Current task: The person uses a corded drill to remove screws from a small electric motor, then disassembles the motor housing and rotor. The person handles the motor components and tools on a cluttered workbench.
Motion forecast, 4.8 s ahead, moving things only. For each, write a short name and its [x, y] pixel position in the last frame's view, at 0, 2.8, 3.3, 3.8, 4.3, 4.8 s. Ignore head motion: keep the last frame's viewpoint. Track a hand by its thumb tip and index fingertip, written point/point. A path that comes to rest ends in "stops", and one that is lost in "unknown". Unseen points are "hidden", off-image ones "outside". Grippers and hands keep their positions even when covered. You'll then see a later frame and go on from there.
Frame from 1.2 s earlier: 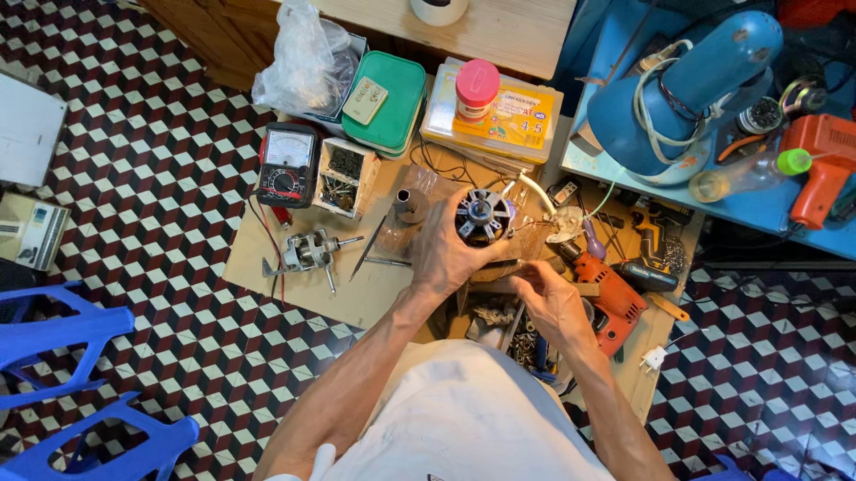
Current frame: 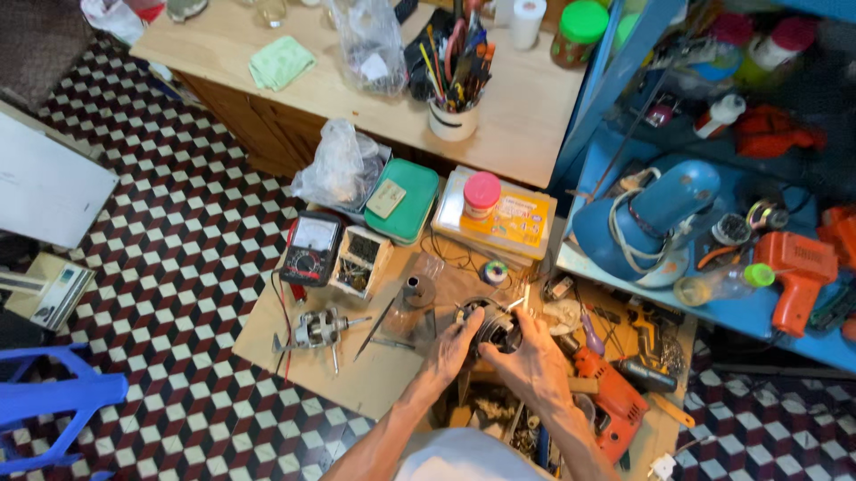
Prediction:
small electric motor with dark housing: [490, 327] hidden [511, 320] [514, 334] [526, 335] [528, 331]
right hand: [485, 350]/[521, 309] [540, 314]/[553, 309] [534, 320]/[544, 322] [527, 338]/[531, 349] [542, 336]/[534, 354] [532, 342]/[537, 351]

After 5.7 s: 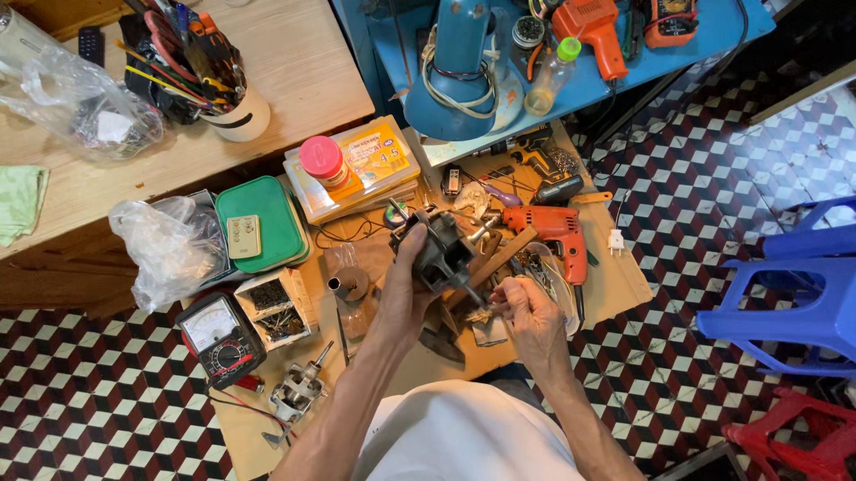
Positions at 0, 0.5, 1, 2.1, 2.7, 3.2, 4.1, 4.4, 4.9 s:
small electric motor with dark housing: [435, 250] [435, 256] [433, 256] [426, 258] [403, 238] [431, 259] [423, 268] stops
orange corded drill: [550, 227] [550, 227] [550, 227] [550, 227] [550, 227] [550, 227] [550, 227] [550, 227] [551, 184]
left hand: [421, 236]/[439, 236] [409, 240]/[430, 241] [405, 246]/[426, 244] [406, 243]/[427, 243] [437, 263]/[393, 210] [446, 283]/[426, 233] [433, 284]/[410, 234] [443, 278]/[411, 223] [488, 261]/[477, 255]
right hand: [508, 282]/[494, 293] [492, 290]/[487, 295] [488, 280]/[485, 308] [509, 271]/[486, 294] [525, 292]/[516, 311] [513, 309]/[507, 324] [503, 300]/[501, 313] [571, 203]/[567, 212] [566, 225]/[581, 221]

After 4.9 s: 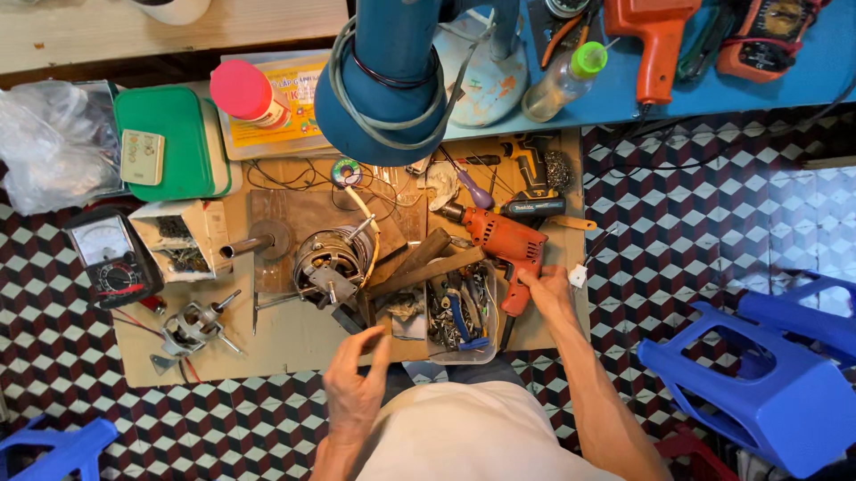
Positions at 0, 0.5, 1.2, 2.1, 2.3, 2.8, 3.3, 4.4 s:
orange corded drill: [508, 242] [530, 267] [476, 476] outside outside outside [254, 468] [250, 442]
left hand: [383, 341]/[375, 327] [459, 318]/[455, 310] [426, 353]/[452, 335] [291, 378]/[333, 379] [297, 368]/[334, 374] [297, 351]/[332, 361] [294, 329]/[326, 339] [316, 312]/[328, 331]
right hand: [522, 272]/[543, 268] [536, 287]/[541, 282] [562, 424]/[540, 361] outside/[446, 413] outside/[447, 420] [413, 474]/[421, 426] [397, 459]/[425, 404] [384, 462]/[417, 401]

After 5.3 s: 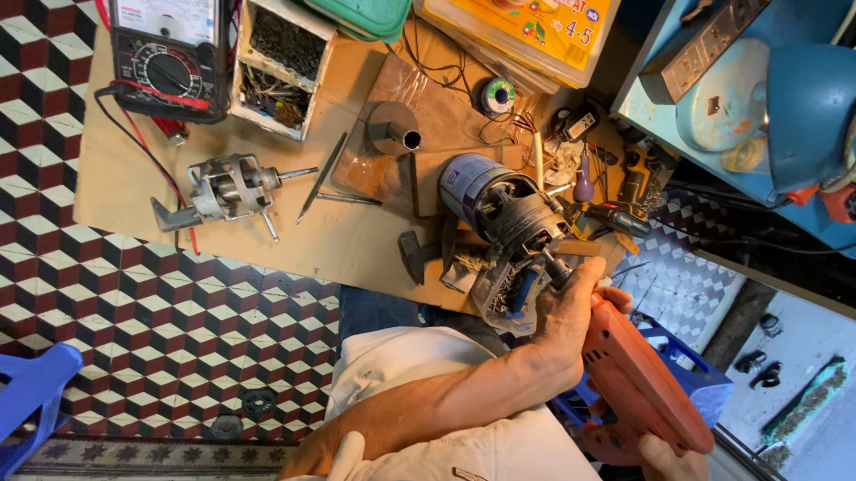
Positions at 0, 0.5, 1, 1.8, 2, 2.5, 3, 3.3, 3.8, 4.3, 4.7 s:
small electric motor with dark housing: [519, 220] [519, 220] [519, 220] [519, 220] [519, 220] [519, 220] [519, 220] [519, 220] [519, 220] [508, 229] [526, 258]
orange corded drill: [638, 378] [634, 376] [636, 378] [637, 377] [642, 376] [639, 380] [641, 380] [636, 377] [642, 381] [633, 379] [705, 429]
left hand: [596, 262]/[589, 295] [592, 262]/[583, 287] [584, 264]/[582, 290] [585, 264]/[579, 295] [585, 265]/[578, 296] [586, 265]/[578, 295] [588, 269]/[586, 290] [583, 263]/[588, 288] [525, 271]/[555, 295] [510, 266]/[515, 190] [545, 301]/[573, 226]
right hand: [642, 411]/[639, 354] [632, 400]/[635, 350] [636, 406]/[641, 354] [633, 408]/[641, 357] [633, 409]/[641, 358] [633, 406]/[642, 356] [634, 407]/[643, 356] [638, 413]/[657, 364] [653, 419]/[670, 374] [650, 425]/[672, 384] [741, 469]/[729, 417]

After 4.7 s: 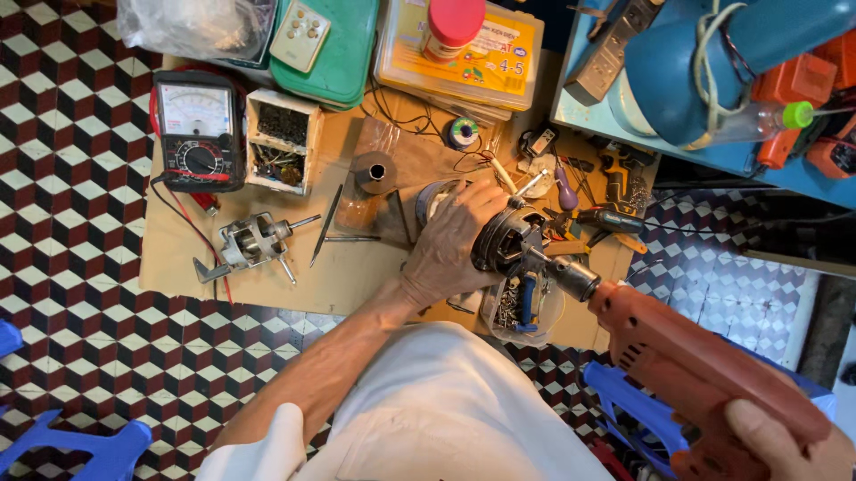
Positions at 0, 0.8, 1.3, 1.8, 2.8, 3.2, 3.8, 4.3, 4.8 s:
small electric motor with dark housing: [498, 240] [516, 221] [497, 211] [494, 214] [474, 213] stops
orange corded drill: [695, 367] [650, 245] [634, 233] [611, 236] [598, 234] [594, 235] [598, 236] [603, 234] [593, 235]
left hand: [511, 268]/[506, 195] [544, 261]/[528, 187] [539, 246]/[513, 185] [530, 248]/[510, 180] [551, 266]/[549, 245] [556, 266]/[553, 250] [562, 254]/[530, 224] [551, 214]/[538, 215] [550, 213]/[541, 223]
right hand: [729, 394]/[720, 354] [691, 223]/[645, 235] [672, 205]/[627, 219] [642, 213]/[605, 230] [634, 212]/[597, 229] [629, 213]/[595, 230] [632, 216]/[598, 231] [631, 216]/[594, 232] [607, 259]/[601, 244]

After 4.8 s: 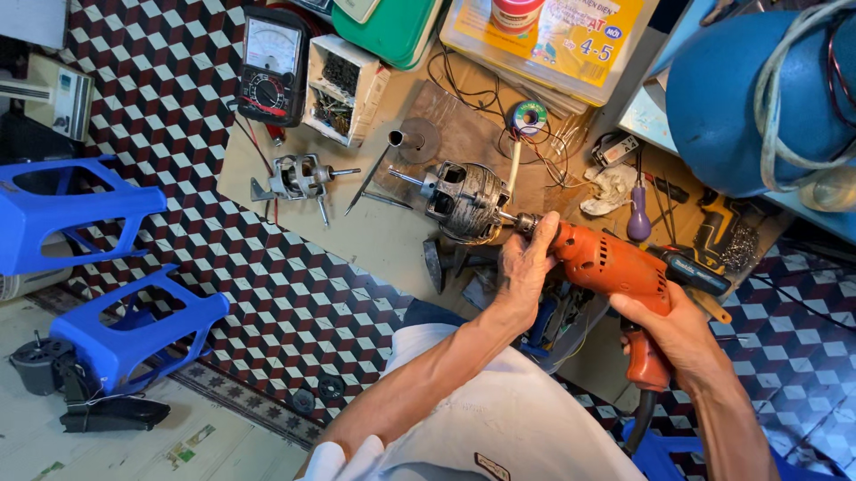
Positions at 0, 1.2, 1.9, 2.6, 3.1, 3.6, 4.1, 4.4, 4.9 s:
small electric motor with dark housing: [464, 200] [464, 200] [464, 200] [489, 186] [473, 188] stops
orange corded drill: [609, 267] [615, 272] [650, 295] [682, 319] [631, 276] [618, 265] [614, 260] stops
left hand: [549, 222]/[549, 233] [553, 224]/[553, 237] [590, 256]/[580, 261] [531, 230]/[540, 166] [543, 232]/[542, 208] [531, 229]/[526, 213] [522, 225]/[520, 210] [520, 224]/[518, 210] [549, 217]/[543, 206]
right hand: [615, 301]/[630, 285] [665, 292]/[626, 289] [703, 327]/[653, 318] [738, 361]/[686, 338] [682, 308]/[639, 294] [664, 291]/[622, 281] [657, 285]/[618, 273] stops

